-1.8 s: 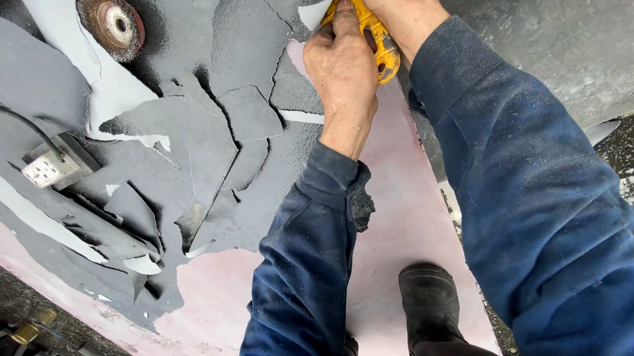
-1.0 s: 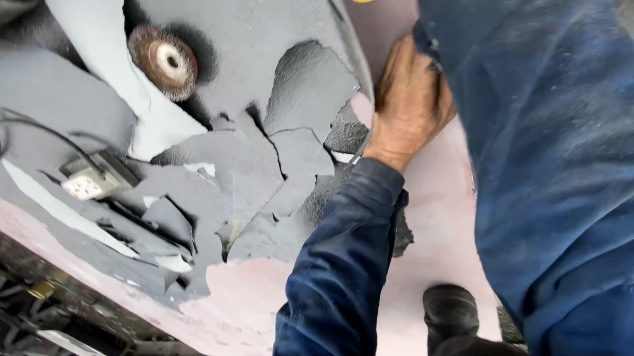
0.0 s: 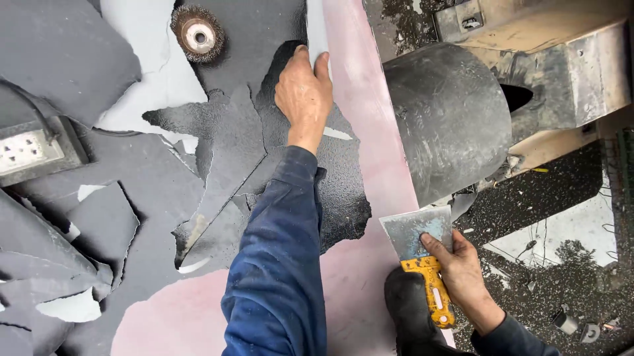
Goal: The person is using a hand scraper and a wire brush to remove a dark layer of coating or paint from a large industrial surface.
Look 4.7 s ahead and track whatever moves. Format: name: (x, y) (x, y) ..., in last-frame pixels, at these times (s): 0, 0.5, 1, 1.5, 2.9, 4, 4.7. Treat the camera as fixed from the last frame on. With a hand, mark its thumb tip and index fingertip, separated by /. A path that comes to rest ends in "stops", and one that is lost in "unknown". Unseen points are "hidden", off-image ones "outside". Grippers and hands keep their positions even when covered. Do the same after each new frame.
yellow-handled scraper: (424, 257) (422, 287) (442, 288) (413, 154) (383, 45) (367, 66) (357, 44)
dark oval paint flake: (312, 35) (252, 41) (311, 40) stops
left hand: (323, 54)/(295, 41) (243, 55)/(235, 59) (261, 104)/(243, 91) (219, 67)/(192, 36) (334, 139)/(317, 137) (345, 63)/(356, 89) (343, 32)/(345, 43)
right hand: (426, 237)/(423, 230) (429, 262)/(426, 250) (440, 276)/(436, 255) (410, 128)/(404, 127) (386, 29)/(384, 33) (364, 37)/(359, 33) (359, 25)/(353, 27)

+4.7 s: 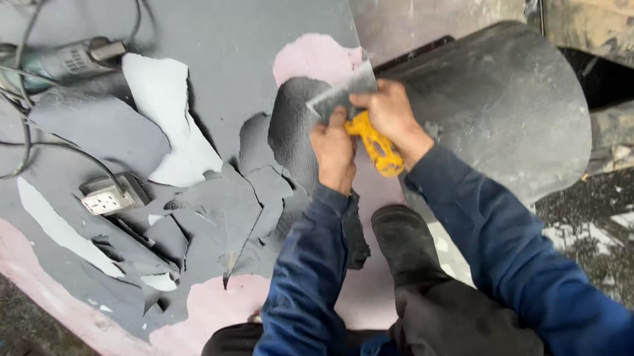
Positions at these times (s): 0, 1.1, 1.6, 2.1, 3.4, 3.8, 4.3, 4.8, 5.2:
yellow-handled scraper: (357, 119) (359, 113) (359, 127) (355, 119) (342, 67) (337, 25) outside (337, 3) (340, 99)
left hand: (341, 108)/(345, 116) (340, 105)/(346, 110) (336, 113)/(341, 114) (336, 107)/(340, 113) (322, 50)/(327, 53) (313, 13)/(320, 24) outside outside (286, 60)/(273, 63)
right hand: (359, 101)/(354, 99) (355, 97)/(353, 94) (353, 99)/(350, 95) (352, 94)/(350, 95) (339, 34)/(337, 29) outside outside outside (338, 69)/(341, 64)

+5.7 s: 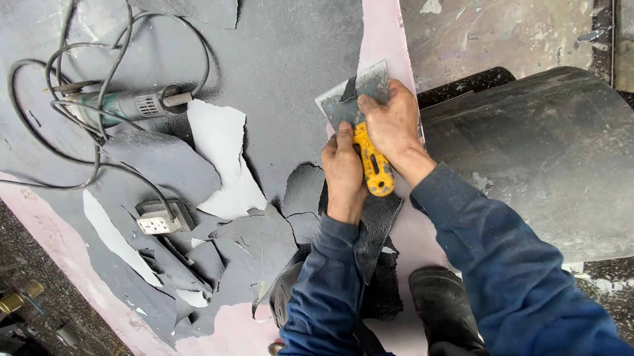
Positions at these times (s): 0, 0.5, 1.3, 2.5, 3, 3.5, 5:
yellow-handled scraper: (364, 124) (393, 75) (382, 112) hidden (400, 83) (396, 149) (387, 158)
left hand: (343, 122)/(360, 124) (314, 71)/(315, 67) (346, 106)/(358, 111) (266, 34)/(275, 54) (202, 29)/(221, 55) (367, 73)/(328, 26) (350, 38)/(322, 22)
right hand: (365, 96)/(370, 94) (381, 45)/(379, 31) (378, 95)/(380, 90) unknown

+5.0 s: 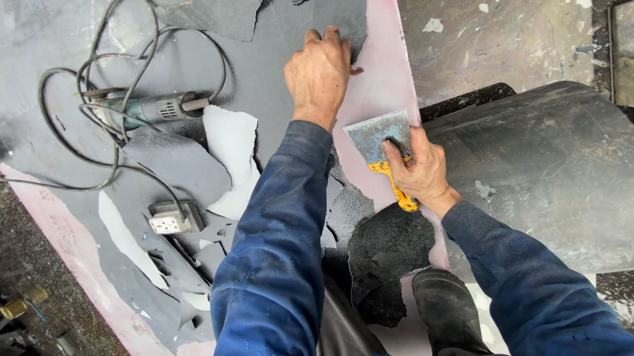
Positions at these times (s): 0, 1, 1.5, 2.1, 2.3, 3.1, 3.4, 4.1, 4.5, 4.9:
yellow-handled scraper: (388, 158) (389, 159) (391, 160) (389, 163) (347, 264) (378, 252) stops
large white paint flake: (234, 160) (234, 160) (234, 160) (234, 160) (234, 160) (237, 175) (251, 233) (300, 250) (315, 225) (377, 122)
large rounded grey paint flake: (178, 166) (178, 166) (178, 166) (178, 166) (178, 166) (206, 174) (208, 217) (245, 240) (269, 199) hidden
long pointed grey paint flake: (275, 249) (275, 249) (275, 249) (275, 249) (275, 249) (275, 249) (275, 249) (275, 249) (398, 194) hidden
angular grey paint flake: (210, 259) (210, 259) (210, 259) (210, 259) (210, 259) (197, 254) (217, 265) (308, 312) (330, 250) (381, 149)
long curled grey paint flake: (183, 269) (183, 269) (183, 269) (183, 269) (183, 269) (168, 264) (184, 279) hidden hidden hidden
small white paint flake: (197, 301) (197, 301) (197, 301) (197, 301) (197, 301) (197, 301) (209, 312) (317, 302) (326, 282) (396, 187)
left hand: (354, 45)/(328, 30) (247, 173)/(241, 167) outside outside outside/(223, 353) (215, 272)/(189, 267) (226, 291)/(212, 281) (342, 328)/(342, 308) (276, 328)/(266, 320) (278, 332)/(269, 324)
right hand: (385, 143)/(400, 130) (387, 141)/(404, 134) (396, 137)/(406, 130) (389, 150)/(393, 144) (338, 224)/(341, 205) (220, 167)/(241, 143) (247, 218)/(250, 189) (300, 233)/(299, 190) (306, 278)/(285, 269) (387, 150)/(372, 121)

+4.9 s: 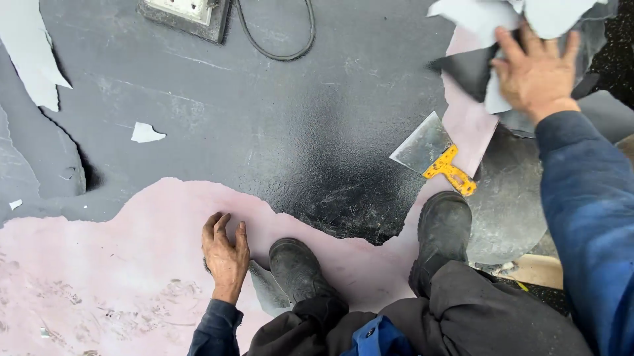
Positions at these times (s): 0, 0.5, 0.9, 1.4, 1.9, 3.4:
narrow grey paint strip: (50, 153) (50, 153) (50, 153) (50, 153) (9, 129) (3, 58)
left hand: (242, 225)/(227, 216) (234, 221)/(220, 212) (228, 215)/(215, 211) (166, 179)/(143, 176) (71, 118)/(21, 134) (42, 80)/(9, 68)
right hand: (494, 62)/(498, 28) (406, 180)/(396, 155) (396, 72)/(398, 36) unknown

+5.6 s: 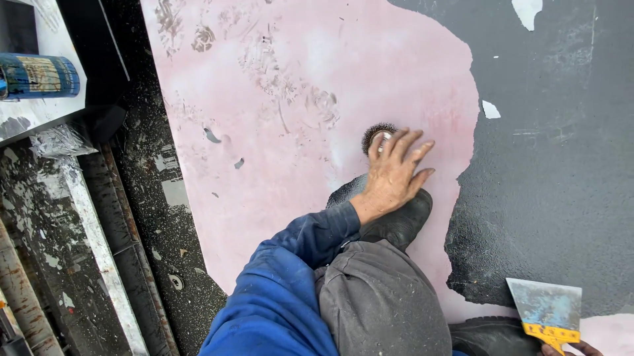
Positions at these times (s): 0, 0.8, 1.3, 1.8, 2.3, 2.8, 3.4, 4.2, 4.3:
yellow-handled scraper: (550, 324) (507, 340) outside (453, 337) (465, 334) (463, 314) (460, 305) (520, 276) (530, 273)
round wire brush wheel: (381, 140) (353, 133) (346, 136) stops
left hand: (429, 174)/(428, 141) (391, 150)/(377, 120) (460, 195)/(446, 186) (459, 188)/(448, 180) (464, 185)/(456, 181) (467, 271)/(481, 241) (459, 293)/(481, 295) outside outside
right hand: (543, 342)/(561, 339) outside/(513, 354) outside (449, 352)/outside (461, 345)/(450, 347) (458, 322)/(449, 320) (457, 312)/(449, 313) (519, 286)/(505, 282) (525, 284)/(508, 280)

